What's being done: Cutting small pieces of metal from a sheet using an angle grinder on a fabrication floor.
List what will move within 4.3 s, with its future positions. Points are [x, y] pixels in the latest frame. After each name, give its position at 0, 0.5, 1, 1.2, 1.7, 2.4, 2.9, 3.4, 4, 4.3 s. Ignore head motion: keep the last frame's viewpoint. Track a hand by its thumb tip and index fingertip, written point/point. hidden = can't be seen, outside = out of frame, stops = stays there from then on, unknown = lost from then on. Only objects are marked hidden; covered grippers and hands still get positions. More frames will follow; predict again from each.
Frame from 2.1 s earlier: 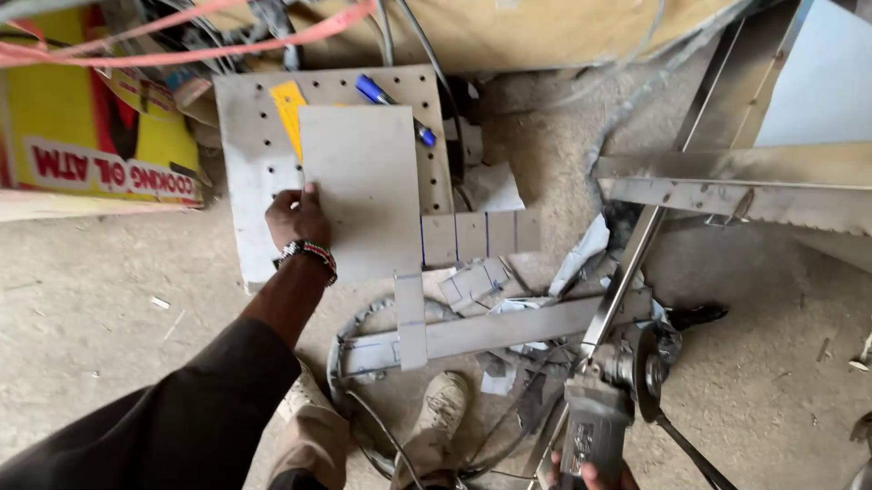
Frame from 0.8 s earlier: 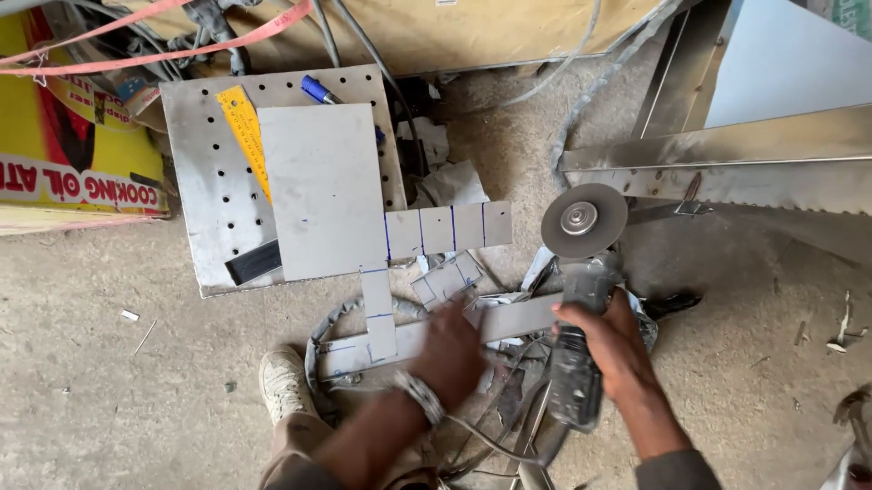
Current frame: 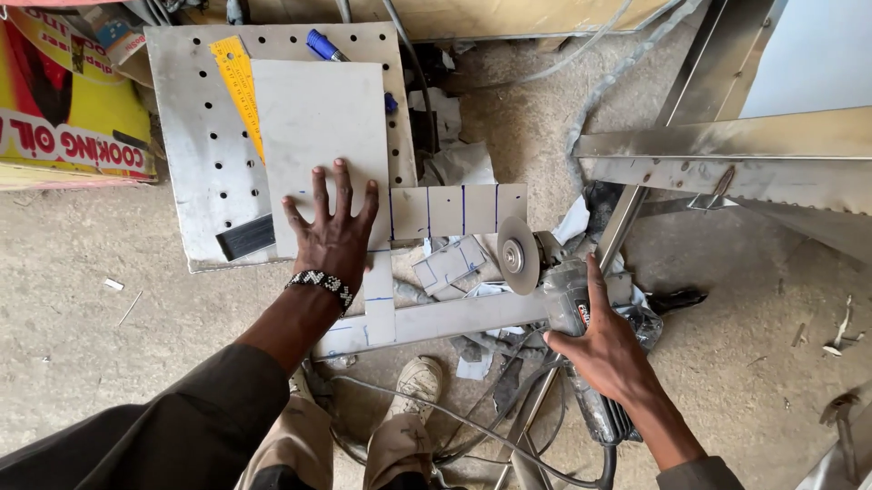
angle grinder: [572, 310] [567, 311] [564, 309] [563, 307] [560, 297] [560, 299] [562, 288] [561, 287] [563, 280] [560, 278]
left hand: [362, 269]/[374, 186] [358, 265]/[372, 189] [355, 259]/[371, 190] [348, 247]/[371, 188] [357, 260]/[371, 191] stops
right hand: [555, 341]/[595, 259] [549, 340]/[591, 263] [544, 337]/[587, 256] [538, 332]/[587, 251] [539, 328]/[583, 249] [545, 328]/[582, 252] [540, 318]/[584, 239] [539, 318]/[583, 236] [539, 314]/[583, 229] [542, 311]/[583, 230]

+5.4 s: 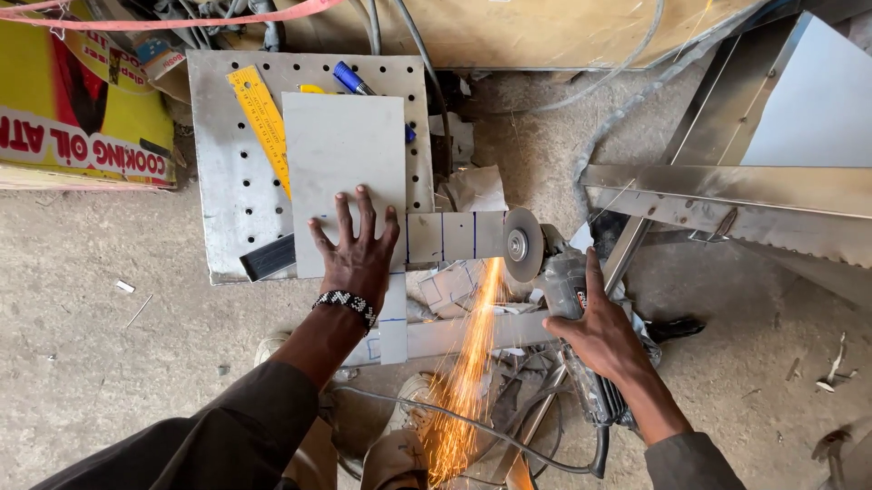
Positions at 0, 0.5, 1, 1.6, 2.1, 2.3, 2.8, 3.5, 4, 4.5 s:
angle grinder: [571, 294] [571, 288] [568, 283] [566, 286] [573, 301] [551, 334] [538, 333] [531, 332] [523, 335] [530, 333]
left hand: [371, 276]/[389, 215] [370, 276]/[389, 215] [369, 277]/[388, 214] [367, 272]/[389, 216] [362, 274]/[389, 214] [349, 273]/[388, 214] stops
right hand: [551, 325]/[593, 248] [550, 321]/[592, 245] [547, 317]/[590, 244] [546, 316]/[587, 242] [548, 332]/[603, 256] [526, 362]/[584, 280] [515, 365]/[570, 284] [508, 364]/[562, 282] [501, 367]/[558, 288] [504, 361]/[566, 284]

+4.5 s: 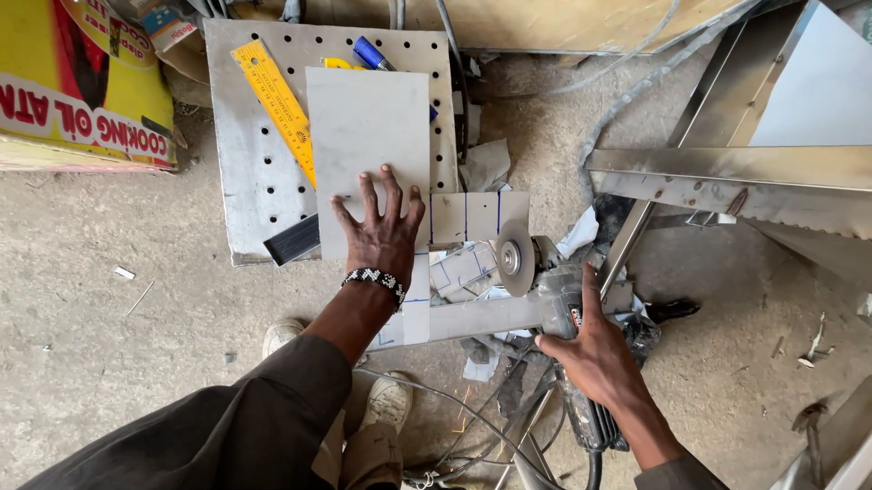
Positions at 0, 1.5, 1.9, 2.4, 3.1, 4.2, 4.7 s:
angle grinder: [563, 310] [562, 292] [565, 287] [569, 270] [565, 274] [566, 259] [566, 260]
right hand: [538, 338]/[598, 262] [538, 323]/[593, 247] [539, 316]/[593, 238] [544, 304]/[603, 225] [547, 314]/[591, 238] [538, 297]/[589, 214] [541, 294]/[589, 216]

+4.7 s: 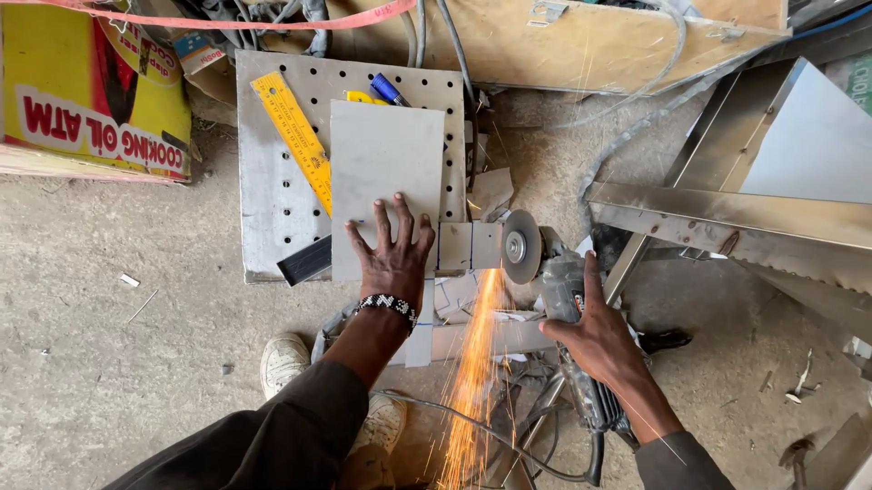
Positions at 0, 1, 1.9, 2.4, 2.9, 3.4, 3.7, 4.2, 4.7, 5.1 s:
angle grinder: [567, 295] [564, 315] [528, 347] [529, 340] [528, 333] [529, 320] [529, 311] [526, 330] [528, 320] [530, 306]
left hand: [400, 275]/[423, 223] [398, 274]/[424, 224] [389, 272]/[423, 223] [387, 273]/[423, 223] [389, 271]/[422, 222] [377, 273]/[423, 222] stops
right hand: [542, 328]/[590, 254] [538, 349]/[596, 277] [505, 375]/[563, 299] [505, 368]/[561, 292] [504, 364]/[559, 286] [502, 347]/[563, 271] [502, 339]/[563, 263] [501, 358]/[559, 283] [505, 351]/[562, 272] [504, 336]/[566, 260]

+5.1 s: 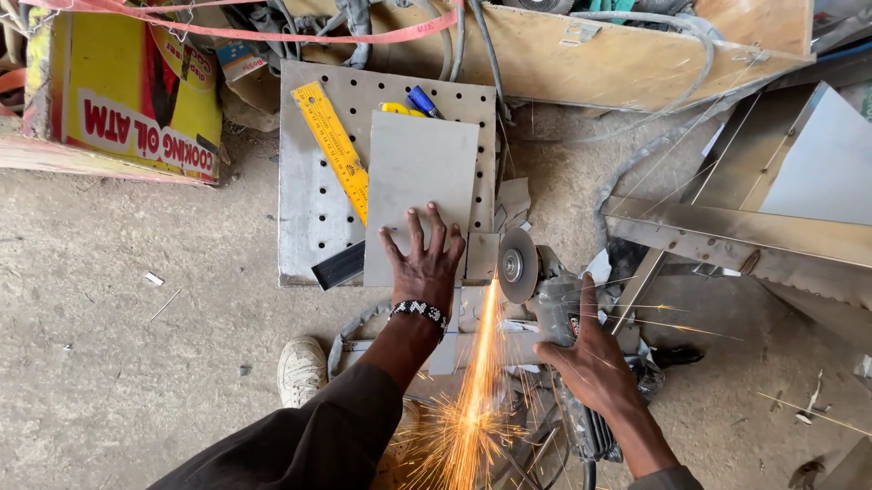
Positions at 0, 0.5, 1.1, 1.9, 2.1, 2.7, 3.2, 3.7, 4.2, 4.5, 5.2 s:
angle grinder: [561, 318] [562, 308] [560, 319] [560, 314] [560, 310] [577, 324] [599, 362] [581, 369] [577, 364] [578, 358] [574, 372]
grey metal sheet with blue marks: [421, 201] [421, 200] [422, 202] [424, 203] [422, 202] [423, 201] [472, 219] stops
left hand: [413, 278]/[453, 231] [415, 277]/[453, 231] [416, 277]/[455, 230] [417, 277]/[455, 232] [419, 274]/[455, 233] [417, 259]/[381, 206] [433, 261]/[435, 214] [464, 300]/[445, 213] stops
right hand: [535, 347]/[596, 274] [536, 335]/[593, 264] [537, 346]/[592, 273] [534, 343]/[592, 270] [535, 341]/[591, 267] [546, 352]/[608, 285] [574, 385]/[636, 320] [562, 397]/[615, 323] [559, 394]/[612, 319] [558, 386]/[612, 316] [550, 402]/[606, 329]

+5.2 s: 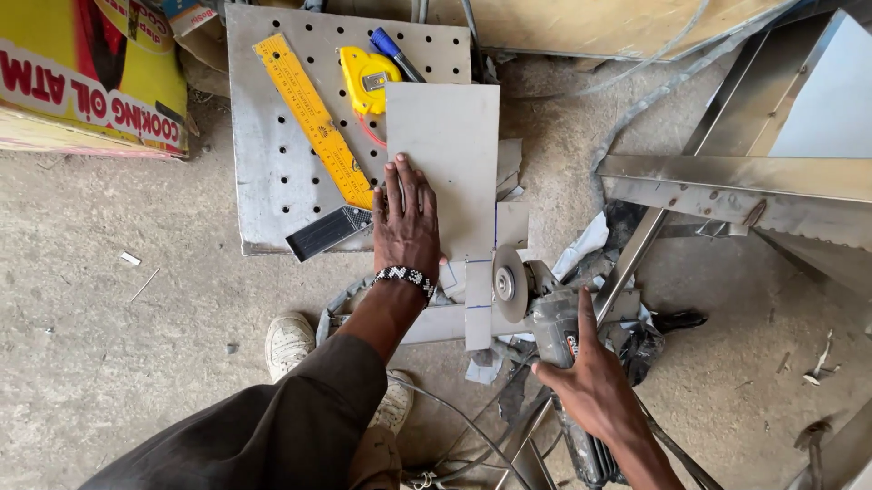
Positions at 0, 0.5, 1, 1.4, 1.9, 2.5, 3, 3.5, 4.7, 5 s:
angle grinder: [557, 333] [556, 324] [559, 312] [558, 315] [561, 301] [559, 294] [551, 310] [556, 296] [557, 265] [557, 285]
right hand: [532, 366]/[592, 287] [533, 352]/[595, 276] [535, 343]/[591, 264] [533, 346]/[588, 266] [536, 332]/[600, 255] [535, 325]/[593, 242] [526, 340]/[586, 261] [533, 329]/[593, 248] [528, 301]/[587, 219] [530, 322]/[587, 237]

